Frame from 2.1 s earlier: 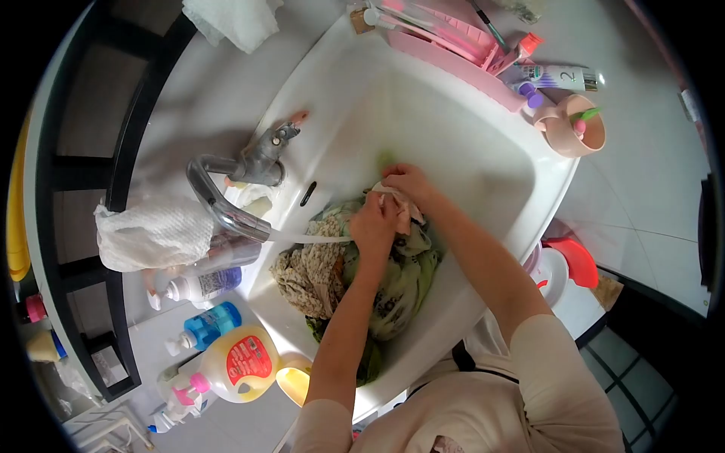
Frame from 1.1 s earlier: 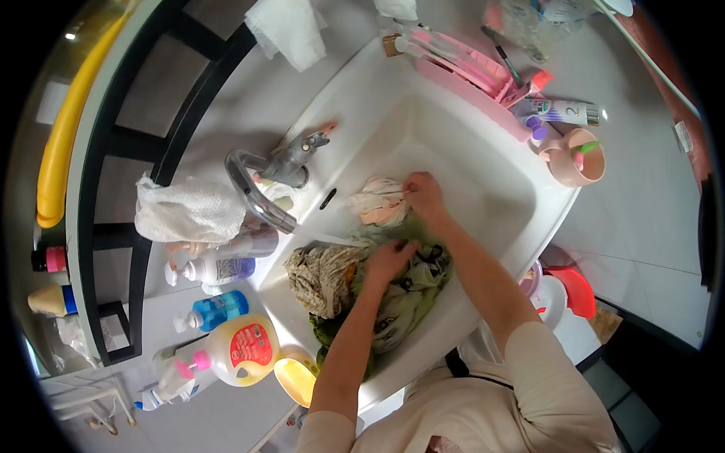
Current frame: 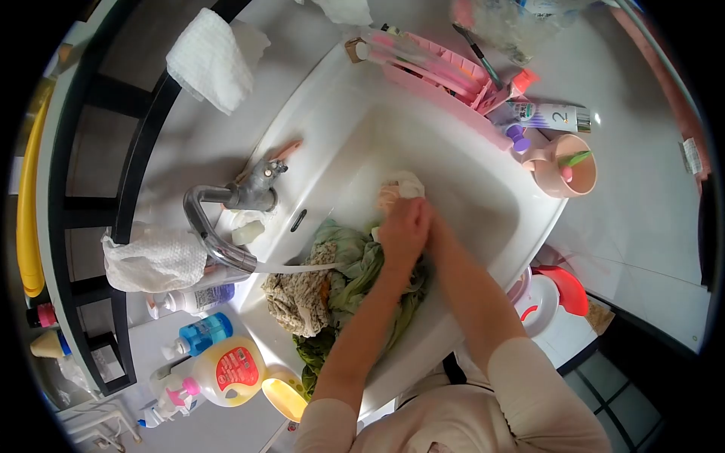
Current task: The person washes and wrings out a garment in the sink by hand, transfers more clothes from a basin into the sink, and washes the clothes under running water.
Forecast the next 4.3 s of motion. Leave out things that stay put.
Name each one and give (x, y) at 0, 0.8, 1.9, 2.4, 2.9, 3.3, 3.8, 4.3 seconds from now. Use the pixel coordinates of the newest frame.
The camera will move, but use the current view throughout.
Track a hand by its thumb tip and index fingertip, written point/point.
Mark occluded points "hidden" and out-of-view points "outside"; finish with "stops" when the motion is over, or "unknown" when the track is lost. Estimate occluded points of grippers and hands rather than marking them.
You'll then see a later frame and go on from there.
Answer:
small pale pink garment: (400, 190) (366, 202) (330, 286) (308, 284) (303, 282) (304, 285) (303, 291) (304, 298)
left hand: (413, 205)/(407, 194) (323, 211)/(323, 208) (307, 275)/(318, 258) (283, 272)/(293, 260) (280, 273)/(288, 264) (281, 271)/(284, 272) (281, 278)/(278, 274) (297, 266)/(306, 258)
right hand: (399, 194)/(386, 193) (386, 175)/(387, 166) (309, 256)/(305, 251) (291, 284)/(289, 264) (300, 280)/(301, 268) (304, 276)/(304, 267) (306, 272)/(302, 266) (294, 316)/(289, 315)

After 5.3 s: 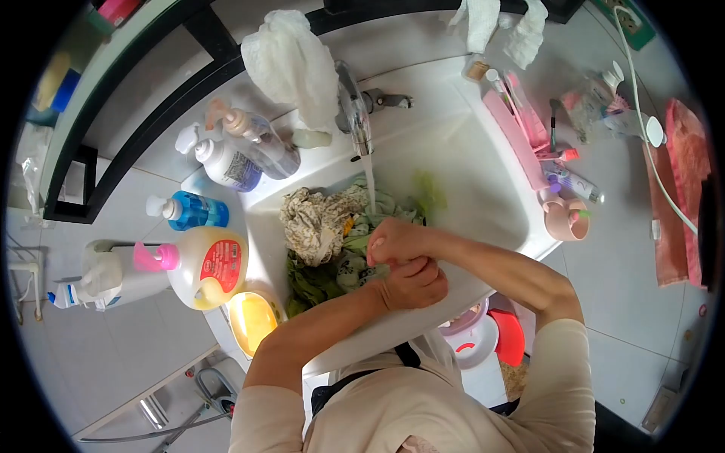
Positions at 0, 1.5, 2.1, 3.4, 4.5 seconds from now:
small pale pink garment: (393, 264) (367, 190) (371, 205) hidden (467, 343)
left hand: (428, 288)/(435, 280) (387, 201)/(355, 168) (366, 185)/(363, 183) (417, 301)/(421, 293) (487, 366)/(482, 356)
right hand: (377, 257)/(375, 263) (373, 186)/(374, 170) (400, 193)/(402, 190) (364, 264)/(371, 264) (506, 376)/(505, 372)

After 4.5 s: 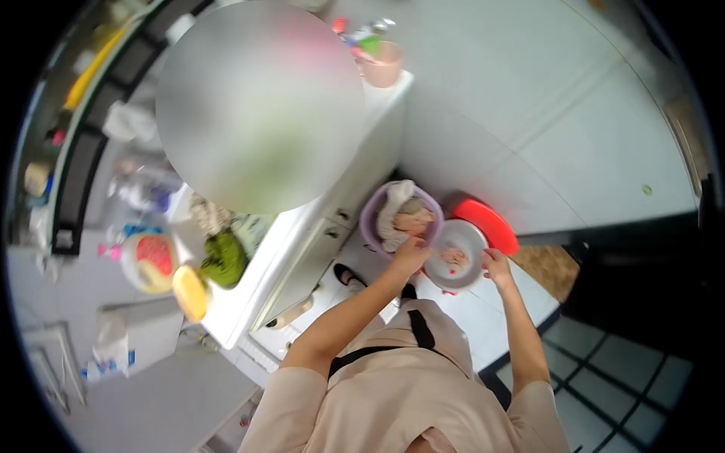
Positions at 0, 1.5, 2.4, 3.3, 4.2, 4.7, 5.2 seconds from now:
beige patterned garment with orange trim: (211, 215) (241, 149) (261, 137) (253, 149) (275, 156) (227, 144) (253, 159)
left hand: (431, 248)/(425, 243) (224, 188)/(206, 180) (260, 155)/(255, 149) (251, 158)/(234, 147) (253, 175)/(253, 156) (181, 187)/(180, 182) (259, 167)/(246, 151)
right hand: (481, 254)/(481, 253) (238, 135)/(250, 114) (266, 145)/(263, 130) (252, 146)/(250, 125) (269, 142)/(273, 133) (252, 89)/(258, 82) (262, 156)/(252, 136)

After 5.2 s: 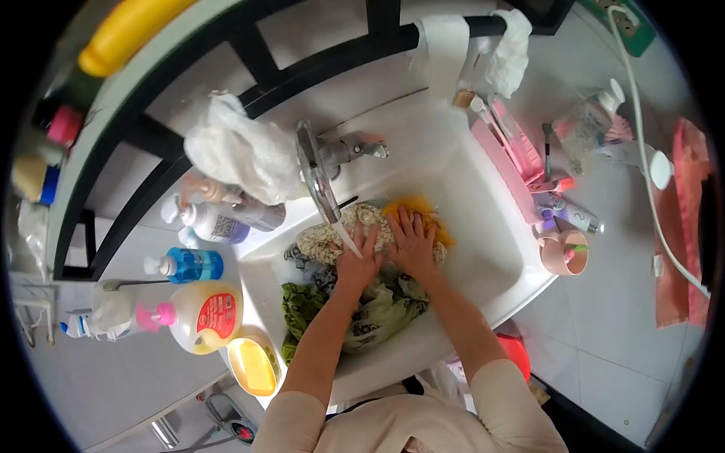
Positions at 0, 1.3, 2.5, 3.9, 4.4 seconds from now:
beige patterned garment with orange trim: (374, 231) (362, 241) (363, 237) (385, 239) (384, 252)
left hand: (382, 255)/(376, 228) (350, 250)/(338, 226) (343, 246)/(331, 230) (381, 253)/(367, 245) (396, 285)/(382, 252)
right hand: (391, 244)/(393, 217) (375, 268)/(372, 216) (389, 246)/(385, 232) (381, 226)/(391, 218) (382, 256)/(387, 237)

